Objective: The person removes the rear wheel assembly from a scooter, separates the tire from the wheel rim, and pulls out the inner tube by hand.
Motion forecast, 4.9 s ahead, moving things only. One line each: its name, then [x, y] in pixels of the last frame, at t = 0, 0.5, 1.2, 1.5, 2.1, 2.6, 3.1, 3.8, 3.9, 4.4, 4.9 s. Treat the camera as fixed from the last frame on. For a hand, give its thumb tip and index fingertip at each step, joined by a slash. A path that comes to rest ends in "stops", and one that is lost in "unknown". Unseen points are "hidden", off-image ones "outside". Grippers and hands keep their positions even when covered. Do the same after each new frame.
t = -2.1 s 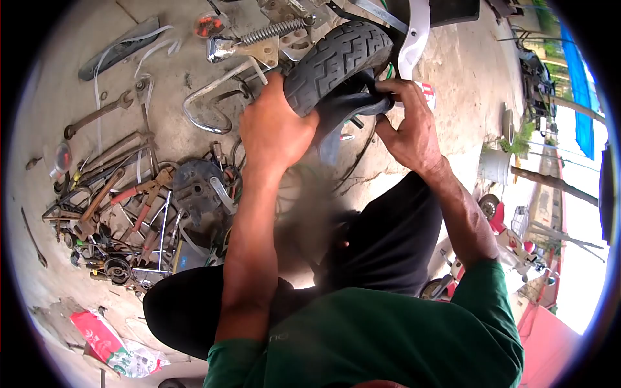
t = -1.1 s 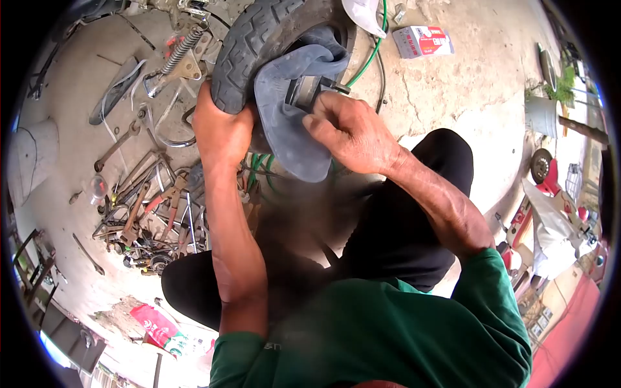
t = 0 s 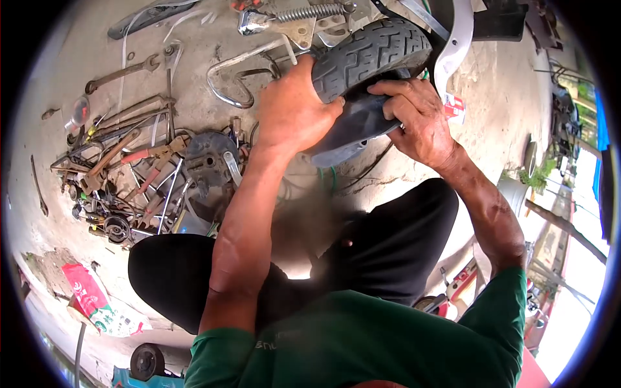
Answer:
black treaded scooter tire: [367, 53] [374, 50] [375, 52] [362, 50] [331, 52] [355, 54] [346, 63] [338, 65] [348, 60] [375, 52] [375, 52]
gray rubber inner tube: [354, 121] [358, 123] [363, 124] [364, 132] [366, 142] [364, 146] [362, 148] [397, 156] [383, 142] [385, 107] [383, 104]
left hand: [338, 100]/[313, 72] [338, 96]/[317, 71] [332, 97]/[315, 71] [332, 95]/[317, 70] [322, 88]/[321, 65] [321, 90]/[318, 62] [326, 85]/[326, 60] [335, 102]/[324, 75] [337, 101]/[318, 71] stops
right hand: [392, 121]/[387, 110] [385, 110]/[371, 93] [391, 109]/[379, 86] [389, 94]/[379, 81] [379, 106]/[378, 93] [377, 104]/[377, 101] [382, 105]/[380, 94] [421, 125]/[423, 123] [415, 126]/[415, 133] [360, 101]/[367, 114] [365, 104]/[373, 112]

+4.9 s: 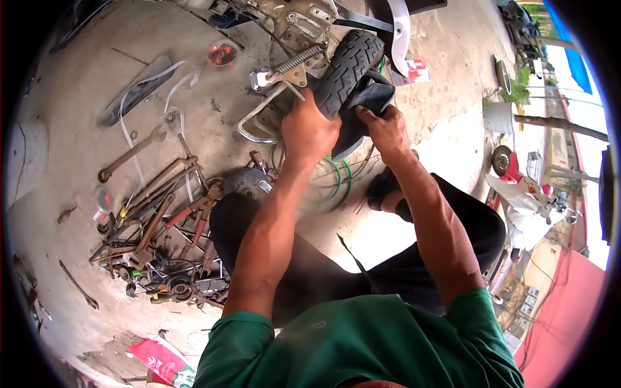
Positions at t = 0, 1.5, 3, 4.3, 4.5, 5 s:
black treaded scooter tire: [347, 68] [345, 71] [345, 73] [345, 84] stops
gray rubber inner tube: [367, 102] [366, 103] [364, 101] [372, 118] [366, 118] [364, 108]
left hand: [335, 114]/[312, 96] [332, 117]/[311, 95] [333, 120]/[312, 98] [336, 134]/[315, 112] [332, 133]/[310, 117] [332, 131]/[312, 117]
right hand: [355, 107]/[362, 109] [356, 100]/[354, 100] [350, 108]/[354, 100] [351, 124]/[354, 122] [344, 129]/[348, 125] [339, 120]/[346, 119]

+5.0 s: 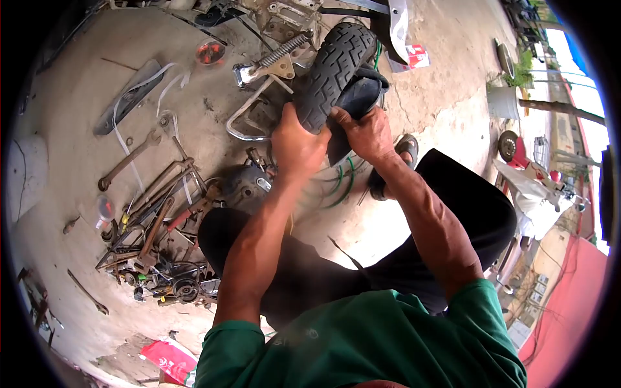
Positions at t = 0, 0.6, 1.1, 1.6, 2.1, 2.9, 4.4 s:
black treaded scooter tire: [334, 70] [336, 65] [311, 53] [316, 42] [314, 41] [309, 44] [333, 61]
gray rubber inner tube: [359, 97] [354, 97] [359, 128] [352, 133] [345, 138] [340, 138] [380, 105]
left hand: [326, 124]/[304, 110] [327, 119]/[303, 101] [311, 122]/[294, 108] [316, 126]/[301, 117] [319, 132]/[303, 122] [318, 131]/[302, 120] [320, 119]/[303, 101]
right hand: [333, 111]/[341, 109] [332, 111]/[345, 111] [346, 153]/[354, 120] [351, 145]/[351, 115] [350, 109]/[346, 137] [326, 100]/[329, 103] [358, 120]/[354, 106]

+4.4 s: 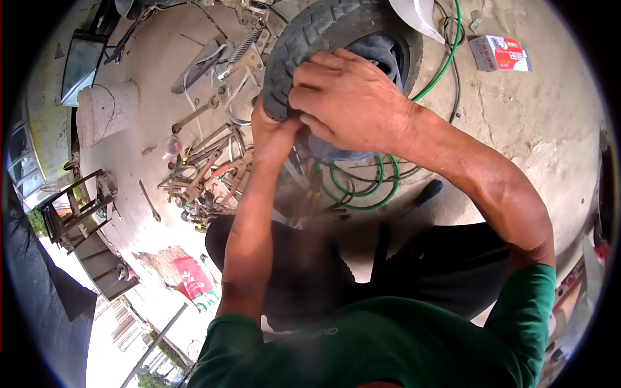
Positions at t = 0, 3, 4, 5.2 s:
black treaded scooter tire: [306, 44] [295, 89] [318, 31] [351, 24]
gray rubber inner tube: [359, 97] [374, 142] [366, 142] [364, 124]
left hand: [305, 109]/[293, 89] [296, 96]/[289, 72] [301, 101]/[285, 74] [340, 66]/[318, 63]
right hand: [314, 116]/[305, 99] [342, 77]/[352, 63] [342, 103]/[342, 91] [306, 100]/[301, 85]

